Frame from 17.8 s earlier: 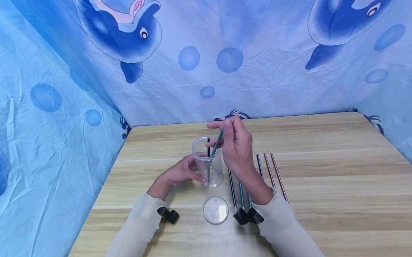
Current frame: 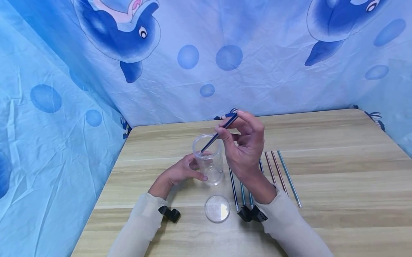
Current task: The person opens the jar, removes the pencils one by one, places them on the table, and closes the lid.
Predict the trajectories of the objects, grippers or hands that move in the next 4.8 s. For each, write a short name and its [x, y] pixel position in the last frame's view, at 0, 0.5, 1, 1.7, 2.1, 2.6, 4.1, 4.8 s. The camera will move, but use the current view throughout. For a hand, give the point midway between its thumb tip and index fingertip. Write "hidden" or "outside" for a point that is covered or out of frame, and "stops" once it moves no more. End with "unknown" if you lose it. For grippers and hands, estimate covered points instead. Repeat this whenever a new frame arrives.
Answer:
dark blue pencil: [218, 134] [242, 134] [268, 130] [266, 150] [275, 154] [288, 152] [295, 168] [298, 173]
right hand: [226, 120] [257, 122] [287, 104] [270, 118] [270, 122] [280, 121] [286, 143] [287, 150]

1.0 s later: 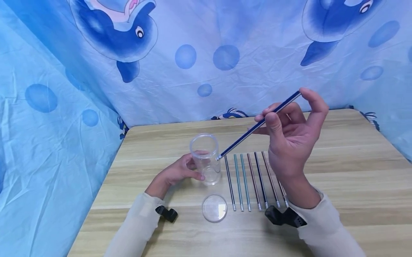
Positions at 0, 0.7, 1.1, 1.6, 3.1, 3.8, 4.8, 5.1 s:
dark blue pencil: [259, 125] [260, 147] [269, 152] [282, 150] [291, 167] [294, 172] [295, 177] [295, 177]
right hand: [281, 102] [266, 117] [266, 121] [276, 121] [282, 143] [283, 149] [282, 157] [283, 156]

